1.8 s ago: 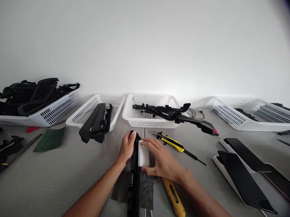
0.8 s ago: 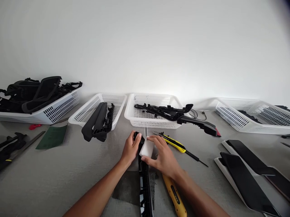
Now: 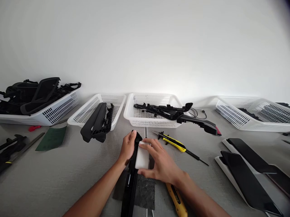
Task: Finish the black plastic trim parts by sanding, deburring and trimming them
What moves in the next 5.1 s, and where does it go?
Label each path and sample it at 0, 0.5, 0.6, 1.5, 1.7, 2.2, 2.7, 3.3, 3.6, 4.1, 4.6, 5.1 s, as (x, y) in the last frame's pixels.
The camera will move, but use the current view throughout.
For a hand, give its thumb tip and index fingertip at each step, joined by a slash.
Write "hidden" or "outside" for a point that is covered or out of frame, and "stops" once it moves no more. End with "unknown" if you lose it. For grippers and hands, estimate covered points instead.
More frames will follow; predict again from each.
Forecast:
long black plastic trim part: (131, 178) (134, 178) (133, 178) (140, 178) (143, 179) (146, 179) (146, 179) (132, 179) (132, 178) (137, 176) (138, 175) (134, 173)
white and grey sanding block: (143, 156) (144, 153) (147, 148) (148, 147) (149, 145) (147, 146) (152, 143) (148, 148) (143, 157) (145, 151) (145, 150) (150, 146)
left hand: (137, 130)/(134, 141) (137, 130)/(134, 141) (139, 131)/(136, 141) (139, 131)/(136, 141) (140, 132)/(137, 142) (140, 132)/(137, 141) (140, 133)/(137, 141) (141, 132)/(138, 143) (136, 129)/(133, 141) (138, 131)/(136, 144) (138, 131)/(136, 144) (142, 133)/(139, 147)
right hand: (137, 171)/(138, 146) (139, 167)/(140, 144) (141, 159)/(143, 139) (143, 154)/(146, 137) (144, 151)/(148, 136) (145, 151)/(149, 136) (148, 148)/(152, 135) (143, 158)/(144, 138) (138, 173)/(138, 148) (141, 160)/(143, 140) (140, 160)/(143, 140) (145, 156)/(146, 137)

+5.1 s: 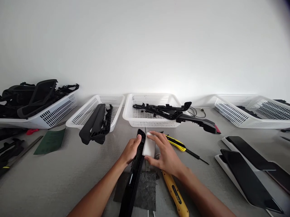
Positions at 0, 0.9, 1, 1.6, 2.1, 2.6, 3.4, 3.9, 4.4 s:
long black plastic trim part: (135, 175) (136, 174) (139, 173) (134, 178) (133, 179) (137, 177) (140, 178) stops
white and grey sanding block: (150, 146) (146, 153) (154, 144) (155, 148) (156, 146) (148, 156) (153, 145) (154, 144) (150, 151)
left hand: (142, 134)/(139, 148) (136, 131)/(137, 145) (137, 132)/(136, 145) (146, 138)/(147, 154) (147, 139)/(145, 154) (142, 135)/(144, 150) (143, 135)/(143, 151) (145, 136)/(142, 151) (142, 135)/(144, 151)
right hand: (145, 157)/(145, 138) (144, 165)/(142, 144) (156, 147)/(147, 142) (154, 141)/(154, 136) (155, 139)/(156, 136) (147, 149)/(153, 144) (153, 138)/(156, 135) (153, 138)/(156, 135) (150, 143)/(152, 139)

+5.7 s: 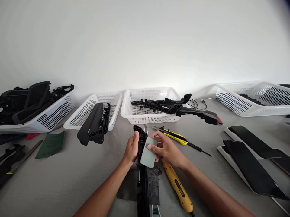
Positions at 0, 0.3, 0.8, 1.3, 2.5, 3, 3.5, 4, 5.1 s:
long black plastic trim part: (142, 174) (146, 171) (141, 170) (139, 170) (141, 169) (140, 169) (143, 168) (146, 163) (145, 164)
white and grey sanding block: (149, 153) (154, 140) (139, 146) (150, 142) (150, 144) (147, 151) (152, 142) (156, 137) (151, 145)
left hand: (138, 131)/(141, 146) (146, 134)/(144, 147) (138, 132)/(141, 141) (143, 133)/(152, 147) (144, 133)/(152, 137) (142, 132)/(150, 138) (147, 137)/(154, 135) (148, 137)/(155, 134) (146, 135)/(151, 135)
right hand: (147, 145)/(152, 139) (155, 133)/(158, 130) (152, 161)/(144, 156) (150, 154)/(146, 136) (146, 156)/(145, 136) (144, 164)/(142, 140) (148, 151)/(149, 133) (150, 146)/(154, 128) (146, 158)/(148, 135)

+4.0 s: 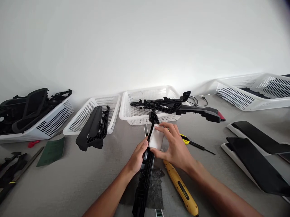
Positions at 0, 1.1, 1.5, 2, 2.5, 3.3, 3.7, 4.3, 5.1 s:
long black plastic trim part: (147, 166) (146, 167) (144, 166) (150, 166) (149, 167) (152, 168) (143, 170) (142, 168) (141, 166)
white and grey sanding block: (156, 139) (151, 148) (151, 147) (154, 143) (151, 147) (155, 145) (148, 155) (153, 144) (156, 137)
left hand: (148, 139)/(155, 135) (146, 137)/(151, 137) (145, 138)/(148, 136) (147, 141)/(151, 135) (145, 140)/(148, 135) (152, 144)/(156, 142) (146, 140)/(148, 146) unknown
right hand: (151, 148)/(153, 130) (147, 160)/(147, 137) (146, 161)/(146, 137) (148, 158)/(149, 134) (147, 163)/(147, 136) (158, 135)/(155, 134) (142, 172)/(143, 148) (150, 153)/(149, 139) (161, 146)/(151, 138)

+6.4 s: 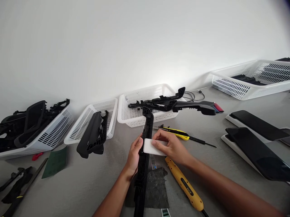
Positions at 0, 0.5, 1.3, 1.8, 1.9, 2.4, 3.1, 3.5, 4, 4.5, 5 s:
long black plastic trim part: (143, 165) (144, 164) (144, 164) (150, 164) (153, 164) (159, 162) (159, 162) (156, 162) (158, 163) (158, 163) (156, 161)
white and grey sanding block: (154, 147) (156, 143) (154, 146) (155, 142) (156, 139) (154, 138) (157, 135) (158, 132) stops
left hand: (144, 137)/(148, 138) (143, 137)/(147, 136) (144, 137)/(149, 135) (143, 137)/(148, 130) (145, 139)/(147, 129) (150, 142)/(145, 127) (150, 143)/(147, 128) (154, 149)/(154, 131) (160, 153)/(163, 136) (159, 152)/(162, 136) (157, 150)/(161, 136)
right hand: (153, 139)/(156, 142) (154, 136)/(156, 139) (153, 137)/(155, 140) (154, 137)/(156, 138) (156, 134)/(159, 133) (152, 141)/(160, 139) (154, 140)/(161, 137) (157, 134)/(162, 133) (158, 132)/(163, 132) (158, 132)/(162, 132) (157, 133)/(161, 133)

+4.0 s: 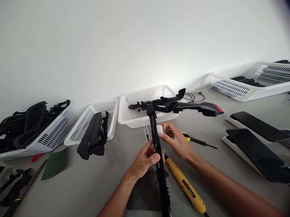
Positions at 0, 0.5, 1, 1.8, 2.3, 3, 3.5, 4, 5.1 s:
long black plastic trim part: (160, 165) (160, 165) (157, 163) (156, 162) (155, 162) (143, 163) (144, 163) (142, 163) (148, 162)
white and grey sanding block: (160, 130) (160, 132) (159, 132) (156, 139) (155, 139) (151, 148) (151, 151) (151, 152) (153, 144)
left hand: (161, 155)/(164, 137) (161, 154)/(163, 138) (158, 151)/(162, 138) (153, 147)/(156, 135) (151, 144)/(153, 133) (139, 137)/(142, 132) (141, 138)/(144, 135) (142, 139)/(144, 136) (141, 140)/(146, 135)
right hand: (160, 133)/(164, 133) (159, 133)/(164, 134) (158, 135)/(162, 135) (154, 142)/(159, 140) (154, 144)/(159, 141) (156, 161)/(153, 152) (160, 162)/(150, 157) (159, 165)/(149, 160) (151, 153)/(154, 145)

